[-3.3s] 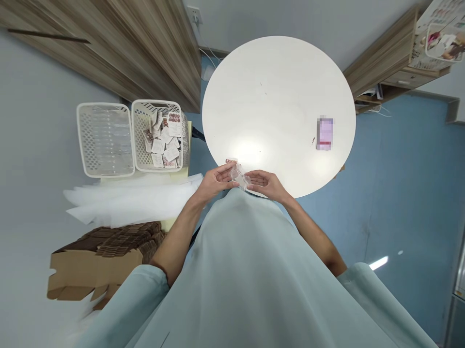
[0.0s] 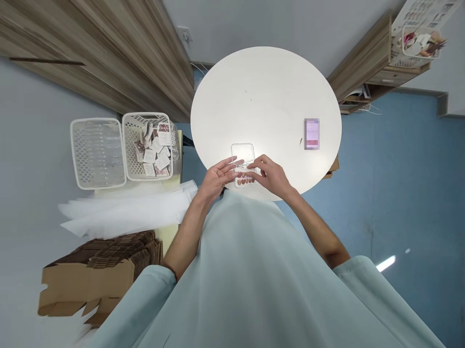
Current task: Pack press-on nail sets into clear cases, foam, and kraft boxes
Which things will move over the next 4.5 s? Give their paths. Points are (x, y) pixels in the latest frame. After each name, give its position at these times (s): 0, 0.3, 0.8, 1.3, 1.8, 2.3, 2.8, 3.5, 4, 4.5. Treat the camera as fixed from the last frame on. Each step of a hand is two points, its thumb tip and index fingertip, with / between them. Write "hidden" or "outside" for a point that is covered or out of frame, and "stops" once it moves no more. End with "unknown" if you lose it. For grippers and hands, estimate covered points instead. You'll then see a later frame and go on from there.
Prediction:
clear plastic hinged case: (244, 168) (243, 169) (238, 175) (230, 181) (231, 178) (230, 174) (225, 169) (220, 171) stops
card of reddish press-on nails: (246, 178) (244, 178) (238, 186) (229, 183) (230, 179) (229, 174) (224, 169) (220, 172) stops
left hand: (240, 173)/(237, 157) (239, 174)/(236, 158) (232, 180)/(232, 166) (215, 168)/(226, 167) (224, 173)/(228, 164) (222, 180)/(220, 172) (221, 174)/(218, 174) (186, 187)/(187, 183) (147, 212)/(136, 211) (135, 217)/(142, 214)
right hand: (248, 172)/(246, 169) (246, 172)/(245, 170) (243, 148)/(246, 159) (236, 177)/(237, 173) (235, 187)/(240, 190) (233, 183)/(239, 186) (230, 175)/(231, 179) (209, 175)/(216, 179) (159, 198)/(164, 199) (154, 206)/(157, 205)

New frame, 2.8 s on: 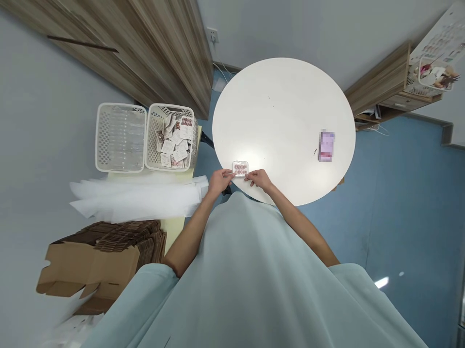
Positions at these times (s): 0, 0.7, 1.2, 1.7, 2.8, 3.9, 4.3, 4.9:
clear plastic hinged case: (240, 169) (236, 171) (236, 171) (236, 171) hidden (240, 169) (259, 168) (265, 172)
card of reddish press-on nails: (240, 169) (236, 171) (236, 171) (236, 171) hidden (240, 169) (259, 168) (265, 172)
white foam wrapping sheet: (139, 197) (139, 197) (141, 196) (138, 196) (255, 140) (267, 158) (269, 160) (266, 168)
left hand: (238, 173)/(233, 173) (203, 182)/(203, 178) (159, 201)/(147, 199) (147, 205)/(153, 202) unknown
right hand: (245, 175)/(246, 179) (228, 173)/(234, 177) (177, 189)/(182, 190) (171, 196)/(173, 196) (283, 161)/(283, 165) (288, 157)/(288, 161) (289, 168)/(291, 168) (289, 181)/(288, 183)

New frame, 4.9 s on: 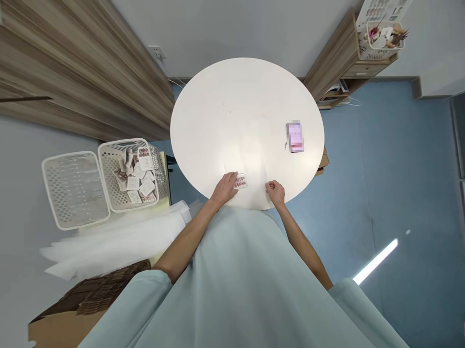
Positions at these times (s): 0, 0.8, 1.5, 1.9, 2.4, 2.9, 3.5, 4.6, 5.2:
white foam wrapping sheet: (245, 174) (233, 168) (235, 167) (234, 166) (235, 166) (233, 162) (231, 158) (232, 166) (233, 167)
left hand: (236, 189)/(240, 173) (233, 180)/(231, 183) (230, 183)/(230, 186) (231, 185)/(234, 174) (237, 199)/(243, 184) (235, 188)/(236, 181) (230, 175)/(225, 169) (232, 181)/(230, 183) (229, 174)/(226, 168)
right hand: (267, 183)/(267, 185) (235, 191)/(235, 194) (243, 182)/(246, 183) (243, 180)/(246, 183) (247, 184)/(249, 185) (247, 185)/(242, 180) (241, 173)/(244, 169) (241, 179)/(240, 178) (240, 171)/(236, 164)

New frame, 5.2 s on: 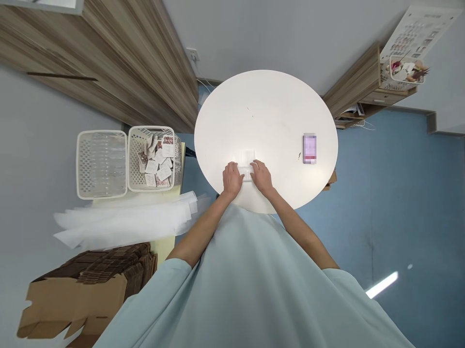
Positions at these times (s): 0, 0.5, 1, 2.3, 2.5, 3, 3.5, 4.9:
white foam wrapping sheet: (246, 167) (246, 179) (246, 175) (216, 179) stops
brown kraft folding box: (71, 304) (71, 304) (71, 304) (71, 304) (71, 304) (71, 304) (66, 317) outside
left hand: (242, 174)/(240, 167) (246, 198)/(247, 183) (242, 180)/(240, 181) (210, 187)/(209, 184) (206, 192)/(205, 190) (183, 240)/(184, 245) (123, 295)/(120, 291) outside
right hand: (253, 172)/(250, 165) (249, 196)/(247, 184) (252, 178)/(252, 179) (224, 190)/(222, 182) (228, 194)/(227, 188) (231, 206)/(230, 205) (183, 248)/(186, 243) (96, 324)/(95, 318)

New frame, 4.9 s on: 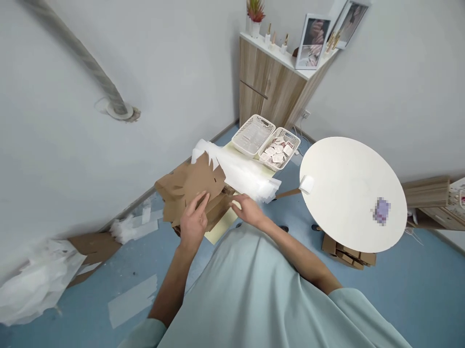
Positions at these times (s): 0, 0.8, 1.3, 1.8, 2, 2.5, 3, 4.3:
brown kraft folding box: (193, 189) (373, 186) (358, 199) (358, 198) (357, 198) (360, 198) (362, 198) (367, 198)
left hand: (202, 208)/(212, 193) (341, 205)/(358, 205) (332, 213)/(339, 214) (324, 208)/(326, 206) (325, 207)/(326, 207) (327, 200)/(330, 193) (330, 197)/(331, 189) (336, 200)/(332, 197)
right hand: (231, 203)/(227, 201) (377, 208)/(373, 207) (362, 220)/(358, 220) (353, 201)/(357, 196) (350, 202)/(355, 195) (339, 214)/(353, 200) stops

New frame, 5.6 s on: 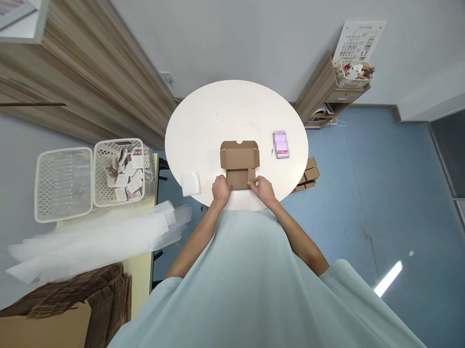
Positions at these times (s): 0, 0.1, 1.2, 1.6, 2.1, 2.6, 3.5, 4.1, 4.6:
white foam wrapping sheet: (190, 184) (190, 184) (189, 182) (195, 179) (236, 175) (241, 178) (242, 175) (242, 175) hidden
left hand: (225, 182)/(227, 181) (225, 182)/(227, 181) (197, 185)/(181, 186) (198, 186)/(188, 181) (230, 176)/(232, 164) (234, 178)/(234, 177) (231, 172)/(231, 167) (227, 158)/(216, 142) (231, 180)/(225, 164)
right hand: (251, 182)/(254, 182) (252, 179)/(254, 179) (260, 183)/(261, 187) (259, 183)/(259, 186) (243, 175)/(240, 161) (248, 179)/(246, 178) (253, 169)/(252, 169) (254, 153)/(259, 142) (256, 180)/(253, 165)

